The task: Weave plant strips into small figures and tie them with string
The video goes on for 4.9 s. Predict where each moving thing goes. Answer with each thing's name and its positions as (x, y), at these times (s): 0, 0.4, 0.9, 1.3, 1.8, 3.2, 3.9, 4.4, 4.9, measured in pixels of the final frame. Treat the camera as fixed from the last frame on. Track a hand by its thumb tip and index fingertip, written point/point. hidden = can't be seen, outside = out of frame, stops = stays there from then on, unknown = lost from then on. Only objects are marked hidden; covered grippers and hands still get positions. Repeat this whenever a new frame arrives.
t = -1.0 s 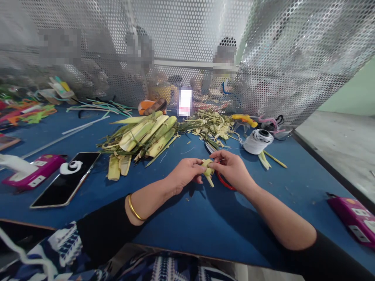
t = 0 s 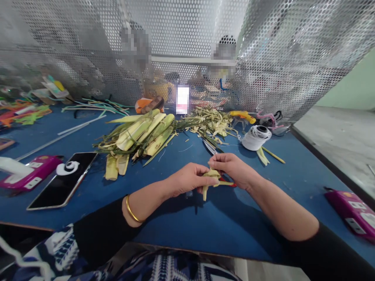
small woven plant-strip figure: (211, 176) (212, 174) (203, 162) (205, 163) (205, 161) (202, 156) (201, 157) (198, 155) (202, 161)
left hand: (222, 182)/(214, 187) (222, 180)/(216, 189) (212, 165)/(210, 172) (211, 170)/(211, 173) (214, 167)/(211, 172) (209, 159)/(205, 166) (205, 156)/(202, 163) (208, 157)/(203, 159) (209, 168)/(207, 167)
right hand: (206, 165)/(211, 168) (207, 156)/(212, 163) (211, 148)/(214, 157) (210, 152)/(216, 159) (216, 149)/(219, 155) (204, 172)/(201, 171) (196, 182)/(197, 188) (205, 161)/(210, 170) (210, 156)/(209, 159)

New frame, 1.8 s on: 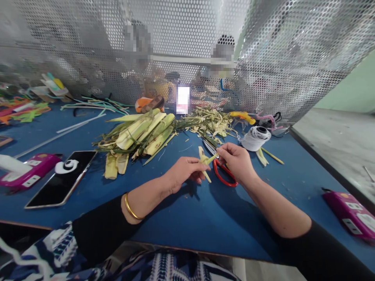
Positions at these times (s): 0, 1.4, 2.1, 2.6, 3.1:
small woven plant-strip figure: (204, 161) (202, 156) (201, 157) (198, 155) (202, 161)
left hand: (214, 167)/(210, 172) (209, 159)/(205, 166) (205, 156)/(202, 162) (208, 157)/(203, 159) (209, 168)/(207, 167)
right hand: (216, 149)/(219, 155) (204, 171)/(200, 171) (195, 182)/(196, 187) (204, 161)/(210, 170) (210, 156)/(209, 159)

